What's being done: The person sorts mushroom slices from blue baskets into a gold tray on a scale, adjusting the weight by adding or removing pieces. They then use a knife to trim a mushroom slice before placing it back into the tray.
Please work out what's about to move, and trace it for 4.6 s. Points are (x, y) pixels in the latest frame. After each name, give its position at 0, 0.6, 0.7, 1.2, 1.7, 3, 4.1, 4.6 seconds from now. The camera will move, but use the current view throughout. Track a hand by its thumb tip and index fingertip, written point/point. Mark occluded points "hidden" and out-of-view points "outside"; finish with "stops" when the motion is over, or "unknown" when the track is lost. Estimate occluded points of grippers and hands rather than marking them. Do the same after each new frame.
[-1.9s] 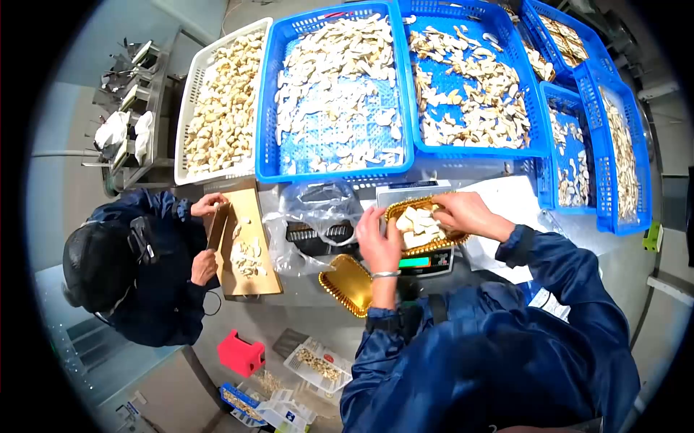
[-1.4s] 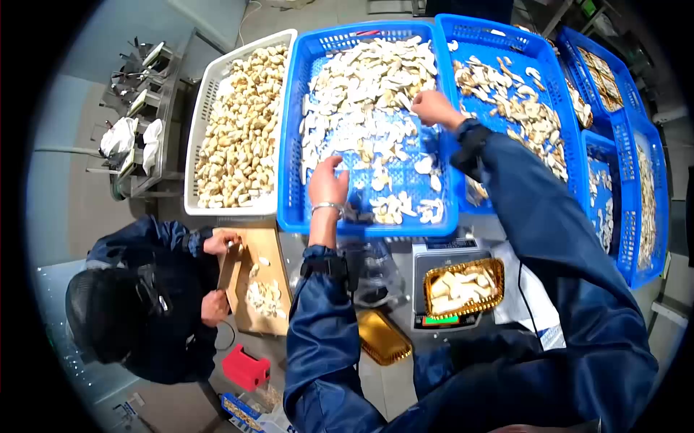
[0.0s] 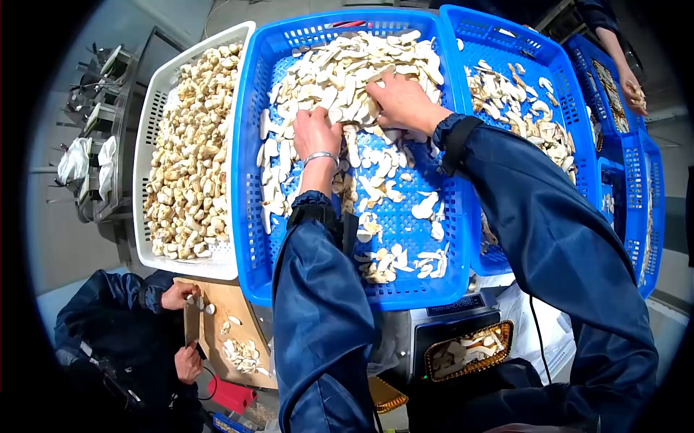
handful of white mushroom slices: (376, 103) (382, 101) (385, 115) (491, 291) (470, 363) (471, 365) (468, 345) (463, 337)
few white mushroom slices: hidden (313, 137) (315, 145) (412, 317) (445, 375) hidden hidden hidden
left hand: (335, 122)/(323, 111) (324, 134)/(316, 135) (328, 145)/(324, 146) (417, 327)/(412, 313) (453, 377)/(444, 368) (428, 383)/(423, 378) (439, 376)/(439, 367) (410, 390)/(408, 381)
right hand: (384, 113)/(376, 88) (388, 95)/(387, 83) (393, 96)/(394, 95) (513, 290)/(495, 270) (495, 363)/(482, 346) (495, 363)/(498, 352) (491, 371)/(498, 352) (516, 333)/(511, 330)

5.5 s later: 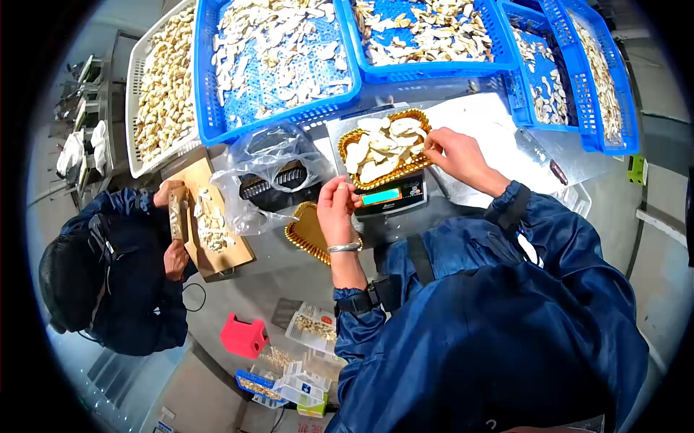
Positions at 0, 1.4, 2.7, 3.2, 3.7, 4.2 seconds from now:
left hand: (343, 179)/(344, 174) (379, 168)/(373, 160) (423, 190)/(427, 194) (422, 190)/(424, 191) (421, 185)/(423, 185) (420, 180)/(421, 179)
right hand: (430, 148)/(432, 146) (425, 122)/(419, 119) (467, 15)/(464, 12) (469, 29)/(468, 29) (439, 14)/(436, 10) outside

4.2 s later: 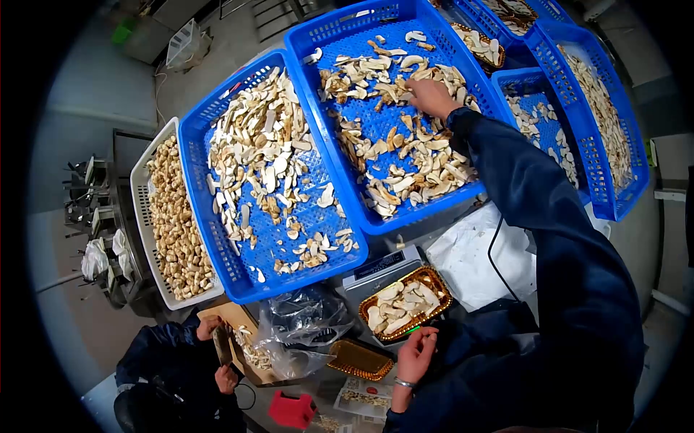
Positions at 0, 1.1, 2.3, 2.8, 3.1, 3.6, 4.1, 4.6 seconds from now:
left hand: (434, 333)/(435, 328) (436, 333)/(437, 328) (429, 375)/(429, 366) (433, 376)/(427, 360) (432, 374)/(436, 364) (413, 370)/(416, 362) (384, 339)/(370, 330) (382, 346)/(377, 347)
right hand: (413, 95)/(408, 83) (429, 111)/(429, 119) (442, 363)/(437, 355) (443, 388)/(433, 382) (454, 317)/(449, 301) (393, 318)/(386, 311) (376, 314)/(375, 307) (391, 324)/(390, 317)

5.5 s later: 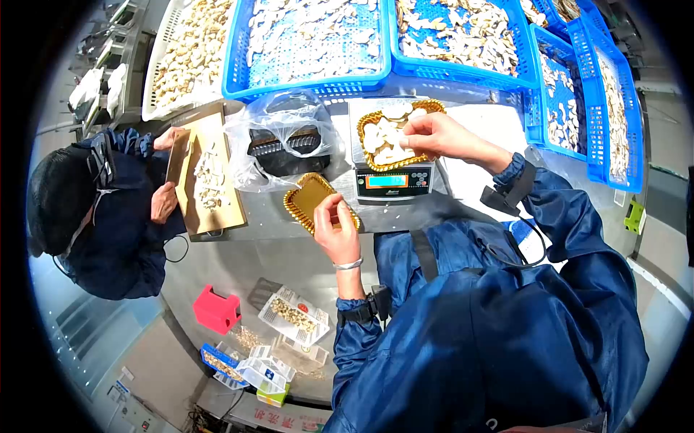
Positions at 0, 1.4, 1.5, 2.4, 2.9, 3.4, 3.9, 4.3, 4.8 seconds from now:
gold tray of mushroom slices: (399, 134) (410, 138) (427, 131) (529, 13) (535, 10) stops
empty gold tray: (311, 201) (311, 201) (311, 201) (311, 201) (311, 201) (321, 211) (319, 206) (325, 203) (347, 197)
left hand: (341, 200)/(339, 195) (370, 156)/(368, 156) (386, 149)/(384, 149) (407, 184)/(403, 185) (321, 230)/(320, 231) (323, 233)/(323, 231) (326, 217)/(324, 219) (330, 209)/(321, 216) (312, 226)/(306, 226)
right hand: (403, 139)/(406, 144) (458, 132)/(451, 129) (473, 126)/(466, 125) (539, 33)/(546, 35) (425, 127)/(418, 124) (334, 228)/(334, 223) (332, 214)/(335, 212) (339, 212)/(344, 212) (358, 193)/(363, 185)

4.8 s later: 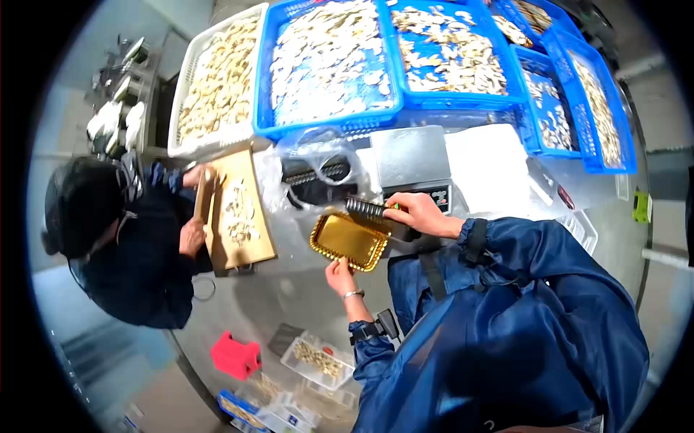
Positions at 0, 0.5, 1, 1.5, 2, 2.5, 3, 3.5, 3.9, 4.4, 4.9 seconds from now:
empty gold tray: (380, 216) (416, 148) stops
left hand: (342, 255)/(337, 256) (360, 213)/(351, 206) (499, 187)/(494, 179) (513, 185)/(505, 177) (514, 173)/(506, 164) (512, 177)/(504, 168) (513, 177)/(506, 169) (516, 177)/(508, 168) (469, 175)/(466, 164) (453, 174)/(451, 172) (483, 166)/(481, 162)
right hand: (391, 208)/(394, 202) (449, 180)/(448, 169) (553, 157)/(550, 155) (554, 129)/(561, 121) (550, 134)/(554, 125) (541, 146)/(543, 132) stops

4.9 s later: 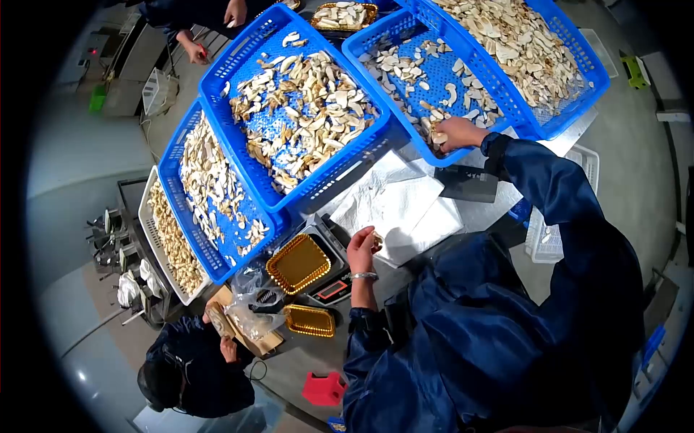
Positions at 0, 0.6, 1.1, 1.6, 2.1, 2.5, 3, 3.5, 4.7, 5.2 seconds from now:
handful of brown-edged mushroom slices: (437, 134) (459, 122) (446, 107) (447, 108) (458, 122) (451, 129) (437, 139) (442, 139) (464, 140) (408, 191)
left hand: (371, 233)/(371, 226) (392, 165)/(409, 156) (427, 103)/(426, 94) (413, 106)/(426, 96) (423, 110)/(430, 85) (420, 118)/(427, 90) (407, 129)/(408, 105) (417, 128)/(414, 103) (438, 124)/(449, 105) (381, 188)/(379, 175)
right hand: (444, 146)/(438, 130) (453, 127)/(453, 128) (447, 106)/(450, 100) (463, 71)/(447, 76) (505, 84)/(494, 73) (482, 108)/(476, 86) (470, 83)/(460, 76) (449, 124)/(447, 111) (468, 115)/(459, 102) (513, 51)/(512, 39)

